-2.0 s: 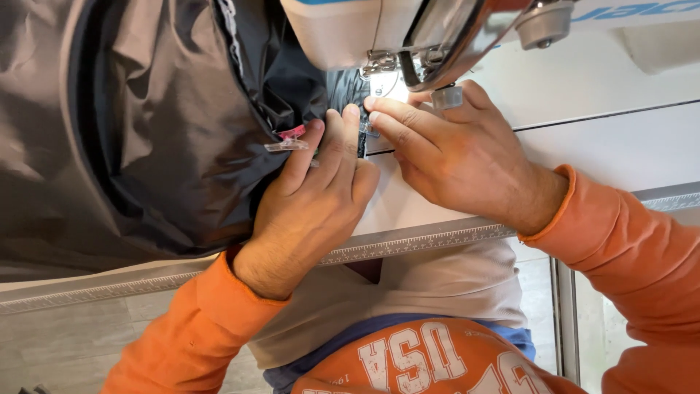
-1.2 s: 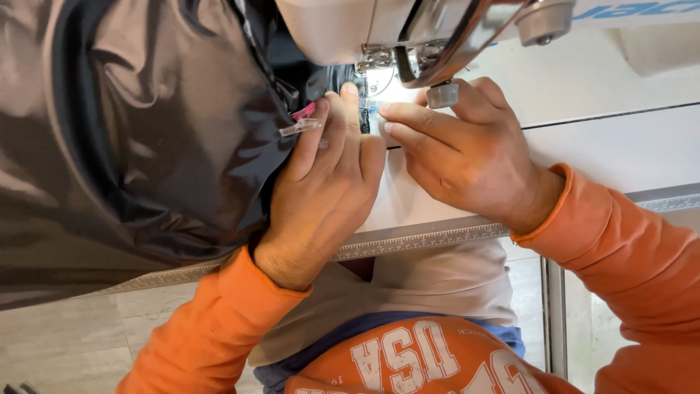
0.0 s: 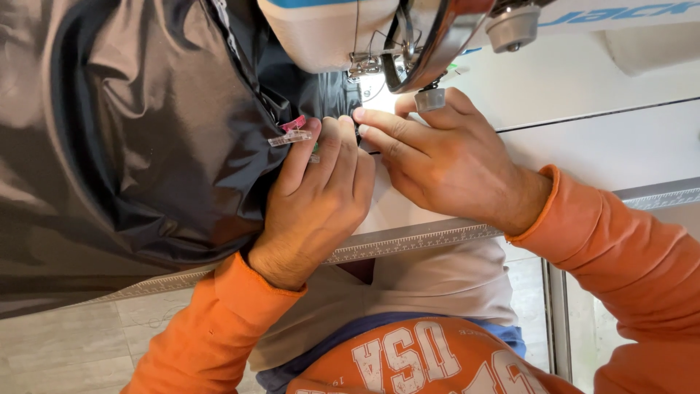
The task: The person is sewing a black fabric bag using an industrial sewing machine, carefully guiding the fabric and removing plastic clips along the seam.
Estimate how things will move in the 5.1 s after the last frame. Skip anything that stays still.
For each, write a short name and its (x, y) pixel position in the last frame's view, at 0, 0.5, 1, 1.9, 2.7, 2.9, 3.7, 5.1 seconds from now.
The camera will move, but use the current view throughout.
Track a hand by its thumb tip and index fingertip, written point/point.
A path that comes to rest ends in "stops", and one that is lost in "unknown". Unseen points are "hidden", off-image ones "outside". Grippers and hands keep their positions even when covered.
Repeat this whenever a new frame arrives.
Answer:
black fabric bag: (153, 137) (150, 141) (158, 141) (120, 132) (138, 124) stops
left hand: (358, 158)/(352, 160) (353, 135)/(348, 141) (354, 153)/(341, 142) (355, 164)/(344, 173) (343, 158)/(332, 172) (340, 155)/(330, 170) (339, 157)/(332, 173) (343, 130)/(340, 175)
right hand: (383, 147)/(366, 127) (394, 137)/(362, 110) (399, 137)/(386, 118) (385, 140)/(365, 124) (382, 102)/(396, 122) (370, 93)/(388, 122) (366, 108)/(352, 117) (387, 148)/(380, 137)

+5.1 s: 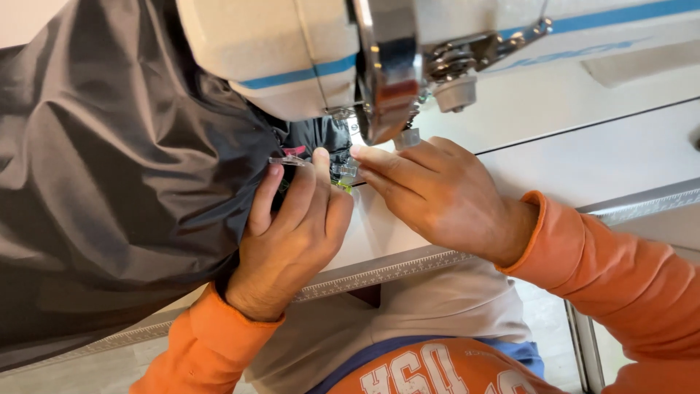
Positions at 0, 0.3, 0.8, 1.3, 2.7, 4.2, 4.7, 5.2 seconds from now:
black fabric bag: (131, 186) (132, 189) (122, 193) (132, 196) outside (69, 185) (125, 145) (146, 124)
left hand: (327, 169)/(327, 212) (333, 186)/(327, 215) (332, 189)/(329, 216) (321, 167)/(323, 207) (311, 332)/(319, 271) outside outside outside
right hand: (372, 182)/(363, 171) (382, 176)/(375, 180) (380, 179)/(373, 180) (385, 176)/(371, 171) (332, 209)/(333, 190) (343, 210)/(349, 213) (339, 203)/(347, 206) (337, 209)/(334, 196)

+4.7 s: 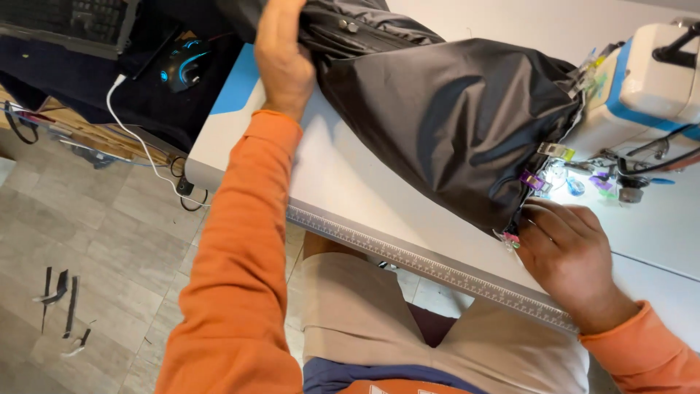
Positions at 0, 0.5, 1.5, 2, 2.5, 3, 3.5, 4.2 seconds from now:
left hand: (294, 41)/(303, 2) (278, 79)/(252, 34) (205, 64)/(167, 36) (204, 65)/(175, 38) (204, 65)/(175, 39) (204, 65)/(177, 38) (203, 64)/(168, 38) (193, 67)/(154, 44)
right hand: (521, 222)/(523, 229) (507, 229)/(513, 219) (519, 230)/(522, 222) (517, 230)/(521, 222) (515, 230)/(519, 221) (517, 229)/(519, 221) (517, 229)/(520, 220) (528, 227)/(524, 219)

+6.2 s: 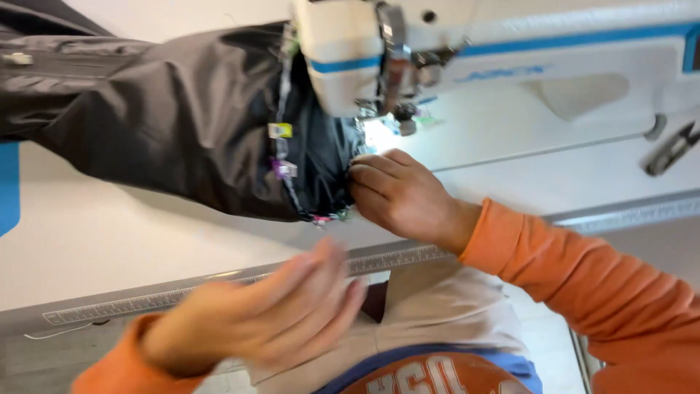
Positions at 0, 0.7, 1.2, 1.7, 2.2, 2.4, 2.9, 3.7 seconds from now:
black fabric bag: (191, 120) (284, 110) (287, 122) (276, 129) (270, 134) (272, 129) (208, 99) (208, 99)
light blue sewing clip: hidden (363, 148) (363, 148) (363, 147) (363, 140) (385, 132) hidden hidden
left hand: (303, 282)/(336, 286) (364, 177)/(354, 167) (354, 172)/(346, 187) (356, 175)/(346, 193) (356, 172)/(348, 186) (355, 168)/(347, 186) (365, 217)/(354, 217) (312, 346)/(310, 346)
right hand: (349, 195)/(353, 188) (389, 165)/(379, 155) (389, 164)/(378, 160) (383, 166)/(376, 159) (387, 162)/(376, 149) (400, 150)/(401, 145) (400, 158)/(391, 142) (397, 202)/(382, 185)

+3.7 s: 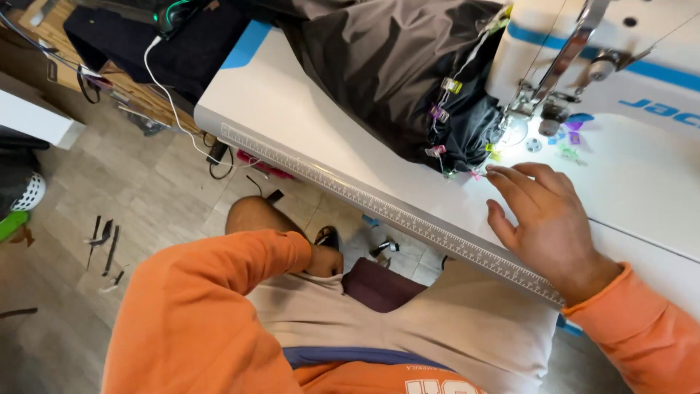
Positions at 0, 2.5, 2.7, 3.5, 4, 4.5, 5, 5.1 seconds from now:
black fabric bag: (399, 71) (399, 71) (399, 71) (399, 71) (420, 30) (423, 38) (413, 46) (414, 46)
lime green sewing clip: (493, 153) (493, 153) (493, 153) (493, 153) (493, 153) (491, 141) (496, 135) (502, 137)
right hand: (490, 197)/(488, 174) (546, 178)/(524, 145) (527, 170)/(560, 126) (496, 155)/(502, 142) (497, 163)/(500, 152) (495, 162)/(498, 153) (498, 150)/(499, 142) (500, 151)/(505, 147)

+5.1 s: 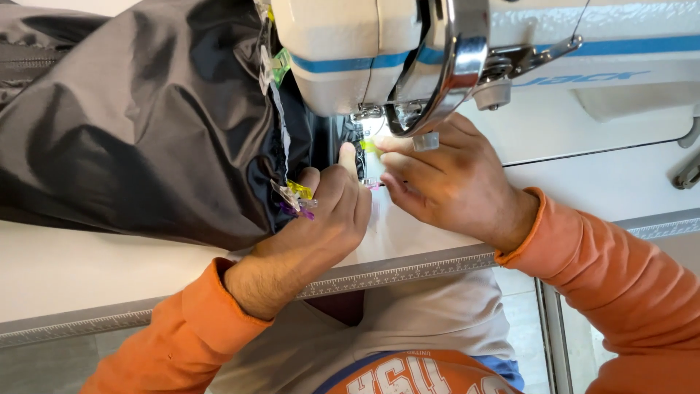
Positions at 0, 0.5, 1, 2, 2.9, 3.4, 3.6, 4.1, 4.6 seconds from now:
black fabric bag: (164, 131) (175, 134) (175, 138) (173, 150) (184, 143) (190, 133) (179, 127) (172, 137) (163, 148)
pink sewing clip: (374, 186) (374, 186) (374, 186) (374, 186) (361, 165) (367, 164) hidden hidden hidden
left hand: (352, 175)/(341, 202) (358, 192)/(345, 178) (353, 193)/(342, 193) (350, 188)/(341, 186) (356, 228)/(345, 189) (343, 195)/(326, 190) (328, 186)/(321, 193) (328, 191)/(321, 195) (338, 193)/(326, 198)
right hand: (382, 171)/(382, 160) (379, 180)/(364, 166) (389, 177)/(369, 174) (379, 184)/(368, 167) (384, 182)/(370, 172) (380, 185)/(376, 177) (396, 166)/(407, 162) (373, 173)/(363, 151) (371, 177)/(359, 148)

